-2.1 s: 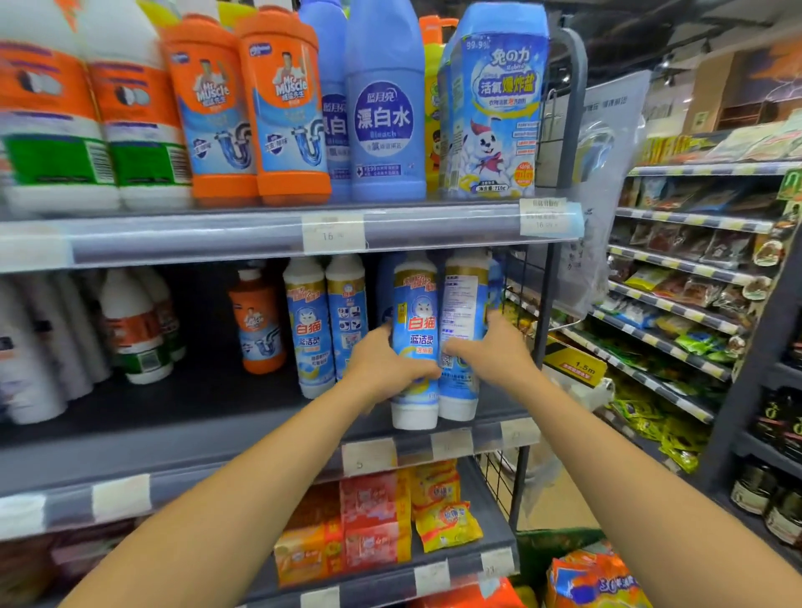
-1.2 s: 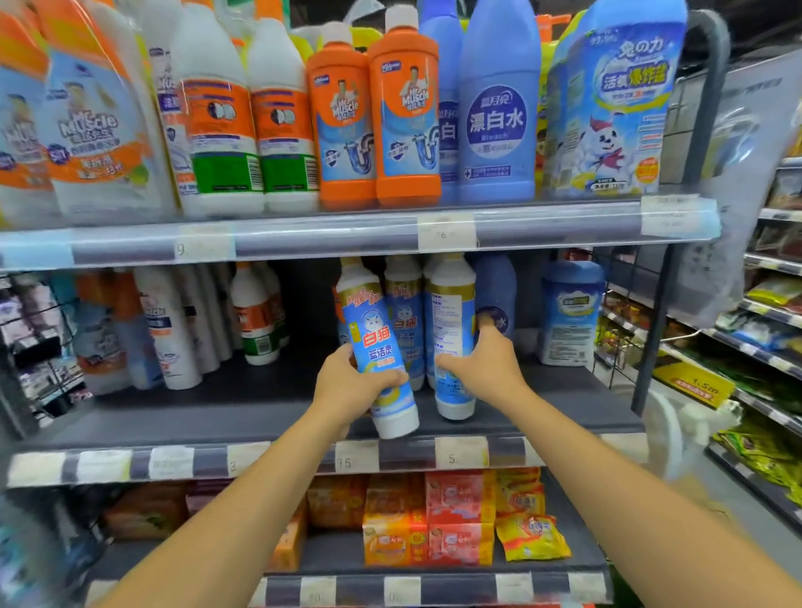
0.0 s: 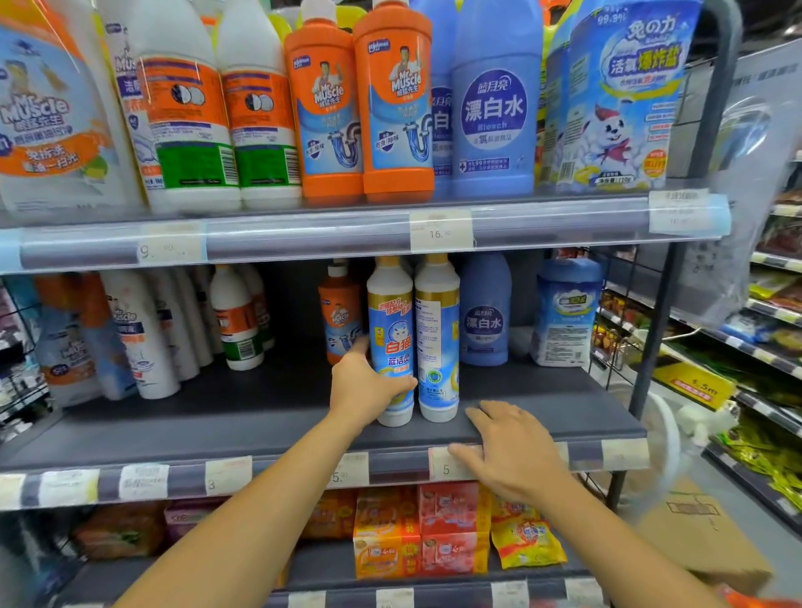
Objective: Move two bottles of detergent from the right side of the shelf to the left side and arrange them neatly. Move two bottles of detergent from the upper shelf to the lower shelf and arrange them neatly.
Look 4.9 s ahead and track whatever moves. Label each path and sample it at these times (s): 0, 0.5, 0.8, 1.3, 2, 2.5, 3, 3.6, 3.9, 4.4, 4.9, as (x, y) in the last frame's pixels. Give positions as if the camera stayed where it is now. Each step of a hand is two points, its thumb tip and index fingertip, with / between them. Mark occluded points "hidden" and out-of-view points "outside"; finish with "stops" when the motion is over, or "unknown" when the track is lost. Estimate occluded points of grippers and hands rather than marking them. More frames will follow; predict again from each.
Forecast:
white bottle with orange and green label: (183, 103) (183, 103) (183, 103) (183, 103) (183, 103) (183, 103) (183, 103) (183, 103) (184, 97) (179, 92) (113, 62)
orange Mr Muscle drain cleaner bottle: (395, 98) (395, 98) (395, 98) (395, 98) (395, 98) (395, 98) (395, 98) (395, 98) (396, 108) (394, 109) (368, 63)
left hand: (416, 382)/(387, 344) (418, 401)/(391, 368) (453, 396)/(385, 354) (455, 398)/(377, 344) (455, 400)/(376, 346) (401, 450)/(377, 416) (292, 247)/(273, 224) (215, 141)/(154, 102) (232, 133)/(186, 104) (235, 131)/(190, 108) (199, 147)/(133, 88)
right hand: (453, 438)/(468, 406) (453, 449)/(464, 401) (452, 448)/(464, 401) (451, 449)/(463, 401) (450, 450)/(463, 403) (435, 442)/(435, 410) (349, 225)/(367, 185) (350, 129)/(425, 107) (359, 122)/(426, 104) (355, 119)/(411, 112) (300, 91)/(372, 70)

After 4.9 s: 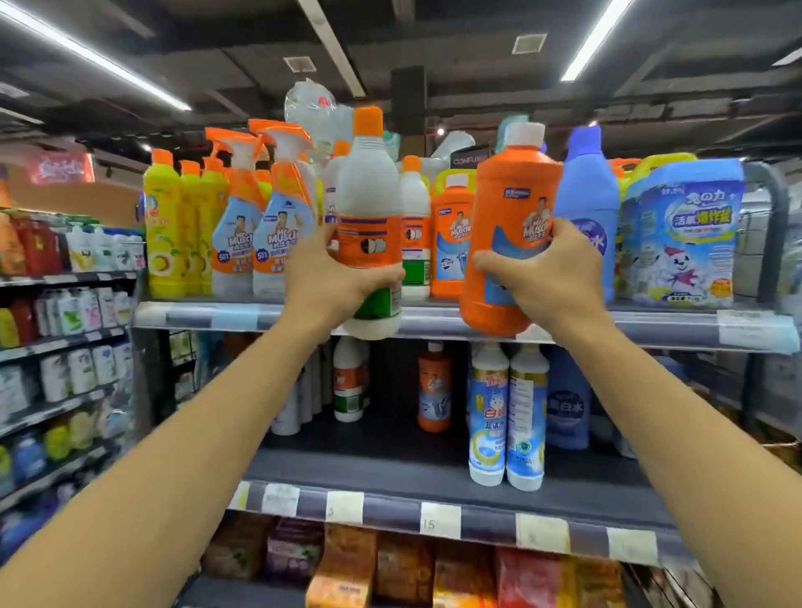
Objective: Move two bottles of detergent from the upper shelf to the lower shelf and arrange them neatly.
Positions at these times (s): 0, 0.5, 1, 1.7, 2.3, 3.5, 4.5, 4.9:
white bottle with orange and green label: (370, 228) (377, 445) (347, 462) (321, 403) (323, 398) (335, 382) (333, 379) (319, 382)
orange Mr Muscle drain cleaner bottle: (511, 233) (502, 441) (453, 454) (410, 409) (429, 400) stops
left hand: (404, 271)/(372, 238) (419, 494)/(377, 446) (374, 490)/(349, 459) (341, 419)/(323, 412) (341, 420)/(321, 399) (354, 405)/(328, 383) (347, 441)/(331, 421) (350, 474)/(350, 449)
right hand: (475, 251)/(508, 232) (466, 462)/(502, 436) (423, 463)/(463, 440) (392, 412)/(424, 409) (409, 412)/(445, 399) (369, 485)/(403, 456) (371, 484)/(404, 460) (388, 471)/(401, 452)

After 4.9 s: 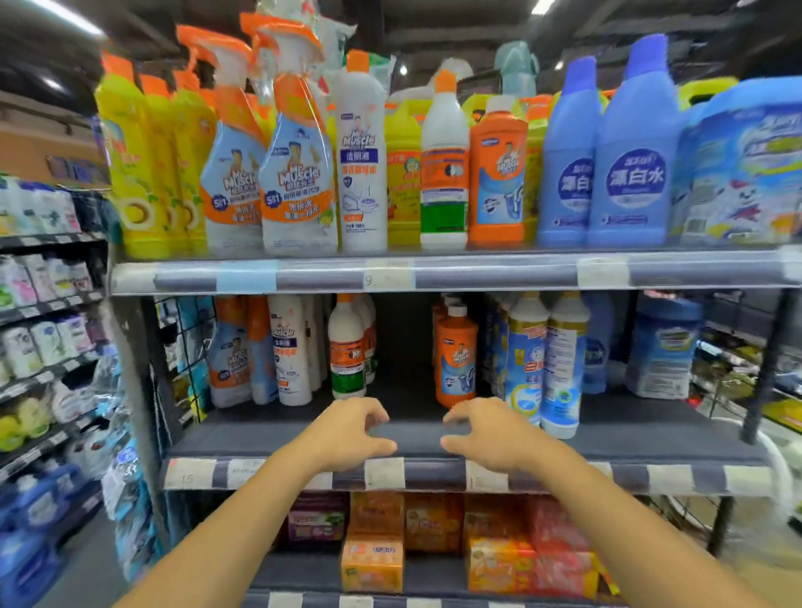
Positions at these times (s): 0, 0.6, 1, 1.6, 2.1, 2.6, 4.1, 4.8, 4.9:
white bottle with orange and green label: (445, 163) (445, 163) (445, 163) (443, 173) (440, 143) (449, 117) (333, 395) (324, 370) (324, 369)
orange Mr Muscle drain cleaner bottle: (499, 173) (499, 173) (499, 173) (495, 183) (511, 152) (598, 146) (470, 390) (457, 375) (456, 375)
left hand: (397, 444)/(388, 417) (447, 257)/(429, 241) (441, 222)/(419, 198) (487, 200)/(457, 185) (476, 176)/(448, 163) (498, 201)/(470, 160) (368, 431)/(349, 404) (352, 398)/(333, 377) (354, 397)/(332, 377)
right hand: (439, 437)/(444, 415) (501, 241)/(515, 222) (489, 202)/(522, 188) (469, 217)/(488, 190) (472, 180)/(505, 163) (537, 197)/(565, 173) (441, 413)/(477, 386) (437, 400)/(474, 379) (437, 402)/(474, 380)

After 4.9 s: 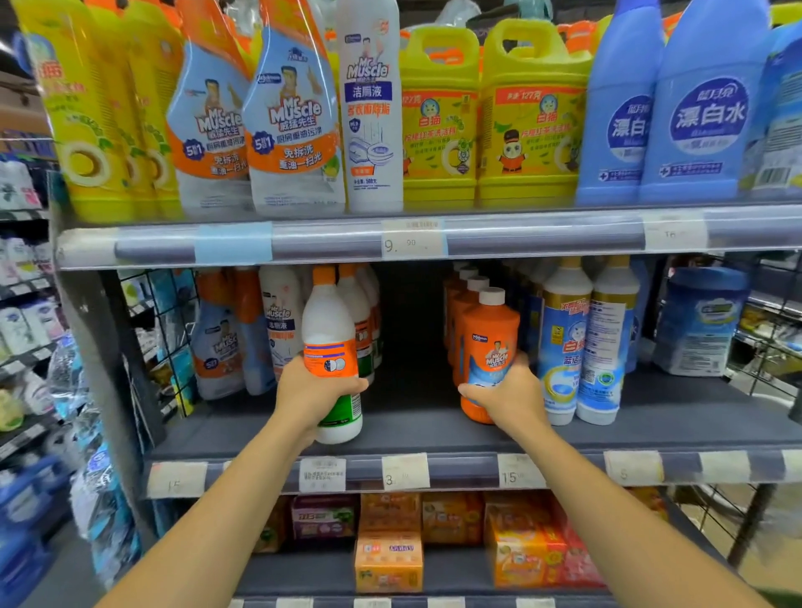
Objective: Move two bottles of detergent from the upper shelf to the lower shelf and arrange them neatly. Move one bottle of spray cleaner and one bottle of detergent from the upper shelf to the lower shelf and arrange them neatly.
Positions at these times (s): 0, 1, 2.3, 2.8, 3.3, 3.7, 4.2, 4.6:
white bottle with orange and green label: (331, 355) (347, 338) (341, 342) stops
Mr Muscle spray bottle with orange trigger: (292, 100) (292, 100) (292, 100) (292, 100) (299, 98) (305, 101) (299, 72) outside
white Mr Muscle toilet cleaner bottle: (371, 98) (371, 98) (371, 98) (371, 98) (373, 97) (375, 102) (386, 81) outside
left hand: (367, 386)/(340, 362) (378, 385)/(347, 373) (311, 456)/(292, 436) (263, 172)/(234, 150) (314, 141)/(258, 89) (335, 155)/(299, 126) (334, 145)/(301, 111) (324, 31)/outside
right hand: (461, 388)/(500, 362) (468, 466)/(485, 437) (440, 404)/(436, 366) (399, 167)/(412, 136) (355, 138)/(402, 97) (345, 149)/(367, 130) (349, 136)/(376, 110) (369, 27)/outside

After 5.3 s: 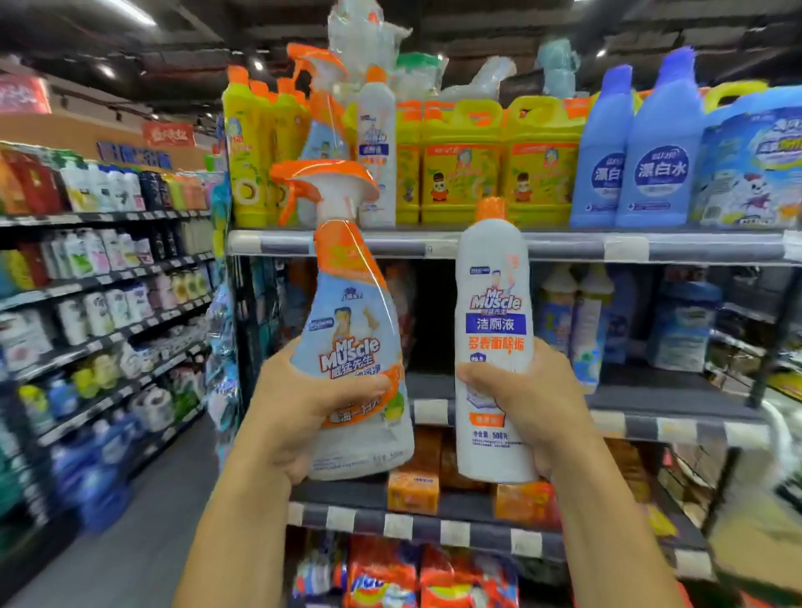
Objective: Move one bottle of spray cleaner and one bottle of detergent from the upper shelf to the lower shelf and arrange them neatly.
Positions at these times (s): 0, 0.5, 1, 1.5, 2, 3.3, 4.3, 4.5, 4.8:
Mr Muscle spray bottle with orange trigger: (348, 332) (244, 488) (142, 456) (175, 413) (211, 382) (273, 340) (298, 311) stops
white Mr Muscle toilet cleaner bottle: (494, 341) (413, 458) (315, 433) (319, 339) (334, 311) stops
left hand: (391, 396)/(371, 346) (292, 565)/(282, 492) (185, 525)/(199, 466) (204, 471)/(221, 431) (237, 435)/(247, 402) (294, 373)/(295, 354) (314, 345)/(308, 324) (307, 353)/(298, 329) (329, 357)/(279, 334)
right hand: (457, 373)/(474, 350) (383, 480)/(398, 453) (307, 441)/(322, 434) (313, 353)/(325, 343) (327, 325)/(344, 312) (343, 385)/(361, 382) (346, 405)/(368, 386) stops

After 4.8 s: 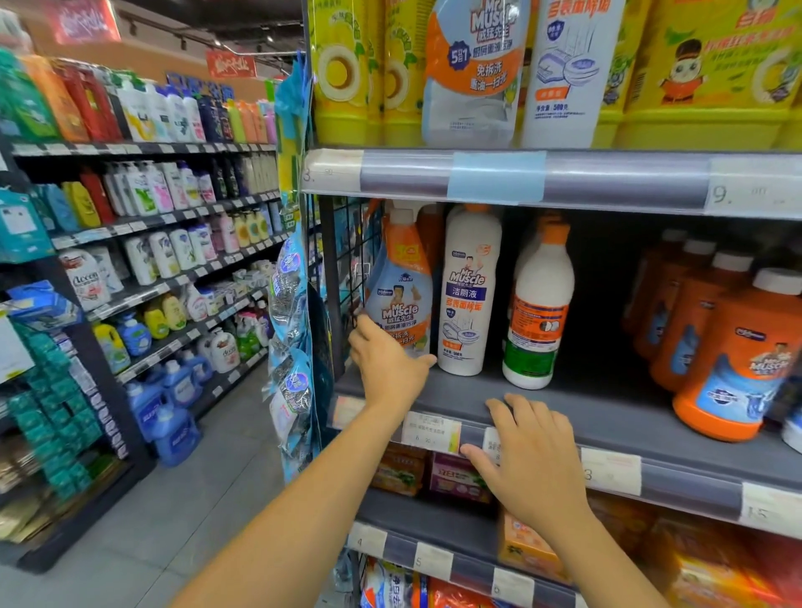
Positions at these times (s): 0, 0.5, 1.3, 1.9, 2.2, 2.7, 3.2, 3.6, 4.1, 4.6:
Mr Muscle spray bottle with orange trigger: (475, 56) (475, 56) (475, 56) (475, 56) (474, 24) (473, 38) outside (461, 51) (399, 433) (374, 445)
white Mr Muscle toilet cleaner bottle: (570, 60) (570, 60) (570, 60) (570, 60) (571, 21) (561, 34) outside (673, 78) (559, 424) (497, 338)
left hand: (435, 358)/(365, 318) (431, 349)/(362, 294) (435, 388)/(429, 362) (500, 13)/outside (501, 77)/(439, 30) (535, 60)/(472, 54) outside (691, 177)/(557, 85) outside/(466, 496) (422, 571)/(405, 492)
right hand: (466, 440)/(494, 408) (467, 441)/(493, 409) (484, 402)/(495, 374) (574, 34)/outside (556, 49)/(624, 16) (526, 58)/(555, 38) outside (698, 158)/(704, 96) (570, 523)/(567, 458) (476, 385)/(484, 353)

